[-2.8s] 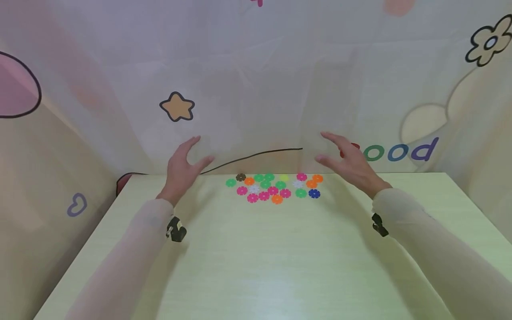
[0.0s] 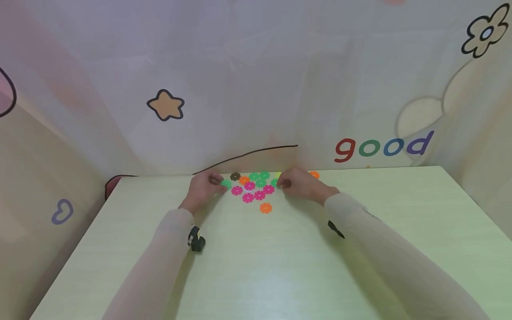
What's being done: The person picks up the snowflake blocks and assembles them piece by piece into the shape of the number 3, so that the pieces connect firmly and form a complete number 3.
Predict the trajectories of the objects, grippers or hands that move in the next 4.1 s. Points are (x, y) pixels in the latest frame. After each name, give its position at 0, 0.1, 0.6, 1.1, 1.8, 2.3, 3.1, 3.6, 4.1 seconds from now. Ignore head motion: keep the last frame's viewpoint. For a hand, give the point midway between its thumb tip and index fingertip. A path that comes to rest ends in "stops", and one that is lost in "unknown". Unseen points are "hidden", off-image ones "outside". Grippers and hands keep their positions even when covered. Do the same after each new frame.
green snowflake block: (226, 184) (227, 184) (227, 186) (227, 186) (227, 187) (231, 189) (243, 190) (251, 191) (256, 197)
pink snowflake block: (250, 186) (250, 186) (250, 186) (250, 186) (250, 187) (256, 182) (265, 184) (266, 188) (268, 191)
left hand: (229, 184) (229, 183) (228, 184) (229, 183) (228, 184) (232, 185) (244, 185) (252, 187) (257, 191)
right hand: (281, 189) (280, 188) (279, 187) (264, 182) (254, 184) (260, 181) (270, 184) (270, 187) (271, 190)

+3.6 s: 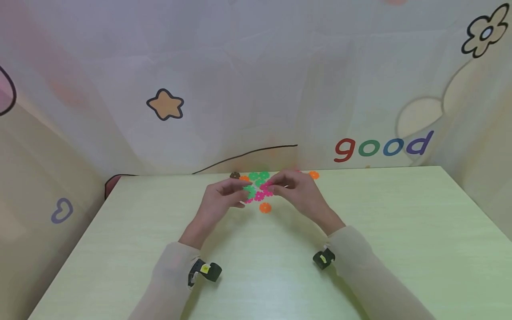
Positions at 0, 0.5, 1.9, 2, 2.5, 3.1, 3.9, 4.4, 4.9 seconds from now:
green snowflake block: (250, 191) (256, 196) (256, 201) (256, 201) (257, 197) (249, 190) stops
pink snowflake block: (266, 188) (268, 191) (263, 194) (263, 194) (265, 193) (257, 196) (247, 201) stops
right hand: (270, 186) (271, 190) (268, 196) (268, 196) (269, 194) (271, 189) (269, 187) (270, 190) (269, 185)

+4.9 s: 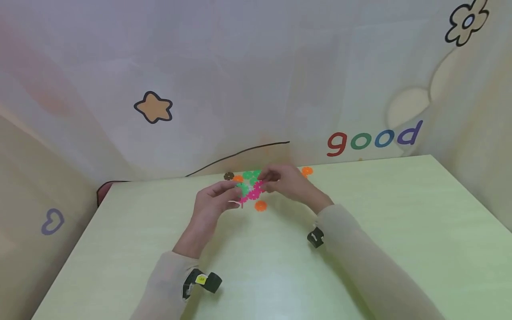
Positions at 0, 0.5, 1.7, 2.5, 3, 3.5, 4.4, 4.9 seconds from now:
green snowflake block: (242, 189) (245, 190) (248, 194) (247, 196) (247, 199) (247, 200) (241, 193) (243, 194)
pink snowflake block: (242, 203) (242, 203) (244, 206) (242, 209) (243, 210) (251, 210) (249, 202) (250, 203)
pink snowflake block: (259, 185) (257, 185) (254, 185) (253, 189) (253, 190) (250, 188) (239, 183) (240, 184)
right hand: (263, 183) (261, 182) (260, 184) (259, 187) (257, 188) (252, 185) (260, 198) (263, 202)

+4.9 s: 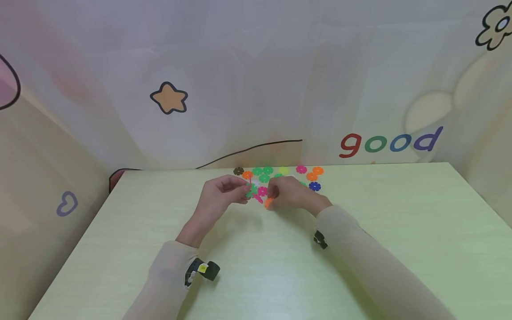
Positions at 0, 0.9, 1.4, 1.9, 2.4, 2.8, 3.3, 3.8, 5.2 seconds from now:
green snowflake block: (252, 190) (251, 192) (252, 194) (252, 194) (253, 193) (256, 196) (258, 204) (255, 205) (254, 206)
pink snowflake block: (259, 199) (251, 203) (249, 205) (248, 205) (251, 204) (259, 206) (266, 212) (263, 212) (262, 214)
pink snowflake block: (250, 180) (258, 183) (259, 186) (259, 187) (258, 185) (260, 188) (259, 195) (253, 194) (252, 196)
orange snowflake block: (269, 203) (272, 175) (267, 179) (265, 181) (265, 177) (264, 178) (259, 185) (253, 185) (253, 186)
pink snowflake block: (262, 191) (262, 191) (262, 191) (262, 191) (262, 191) (262, 191) (262, 191) (262, 191) (267, 181)
right hand: (272, 199) (277, 172) (272, 176) (270, 178) (269, 172) (269, 175) (264, 180) (266, 175) (268, 184)

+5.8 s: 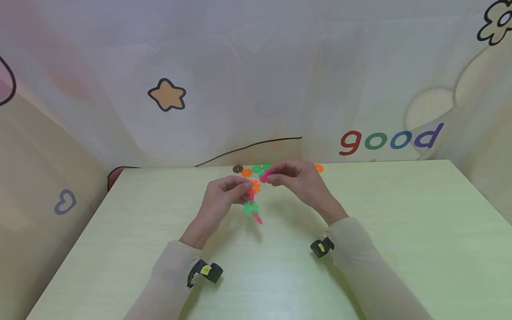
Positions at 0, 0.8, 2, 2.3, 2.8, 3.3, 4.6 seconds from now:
green snowflake block: (251, 209) (249, 211) (257, 207) (248, 205) (236, 203) (235, 203) (240, 210)
pink snowflake block: (258, 219) (255, 222) (268, 211) (258, 209) (246, 207) (246, 208) (249, 218)
pink snowflake block: (251, 197) (250, 199) (251, 199) (243, 197) (232, 194) (231, 195) (239, 201)
orange snowflake block: (254, 188) (254, 190) (248, 191) (239, 188) (227, 185) (228, 186) (240, 191)
pink snowflake block: (265, 178) (260, 182) (247, 181) (239, 178) (230, 175) (230, 175) (243, 183)
pink snowflake block: hidden hidden hidden (240, 183) (240, 183) (239, 184) (258, 173)
left hand: (255, 184) (256, 185) (248, 184) (241, 181) (231, 179) (231, 180) (243, 183)
right hand: (269, 177) (265, 181) (260, 174) (261, 170) (251, 170) (243, 179) (263, 170)

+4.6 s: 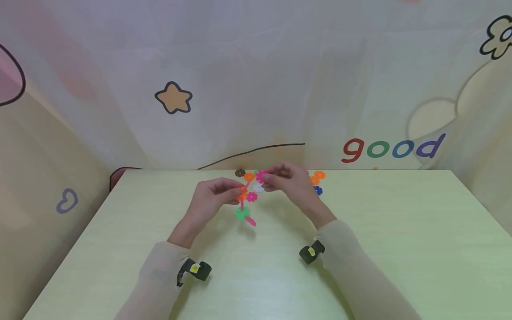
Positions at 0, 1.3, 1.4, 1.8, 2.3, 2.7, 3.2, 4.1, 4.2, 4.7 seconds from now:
green snowflake block: (242, 213) (237, 216) (237, 216) (245, 215) (264, 211) (267, 213) (261, 214) (259, 217) stops
pink snowflake block: (251, 221) (243, 225) (243, 226) (255, 222) (274, 211) (277, 212) (272, 214) (270, 217) stops
pink snowflake block: (242, 204) (240, 206) (240, 206) (245, 204) (258, 206) (260, 209) (254, 210) (252, 212) stops
orange snowflake block: (242, 195) (243, 198) (243, 197) (246, 195) (253, 199) (253, 204) (246, 203) (244, 205) stops
pink snowflake block: (246, 187) (249, 191) (249, 190) (250, 186) (255, 191) (254, 195) (245, 194) stops
pink snowflake block: (262, 177) (257, 184) (257, 183) (256, 177) (255, 181) (251, 186) (244, 186) stops
right hand: (266, 175) (262, 179) (262, 179) (261, 175) (260, 178) (257, 183) (261, 173) (255, 185) (257, 185) (262, 189)

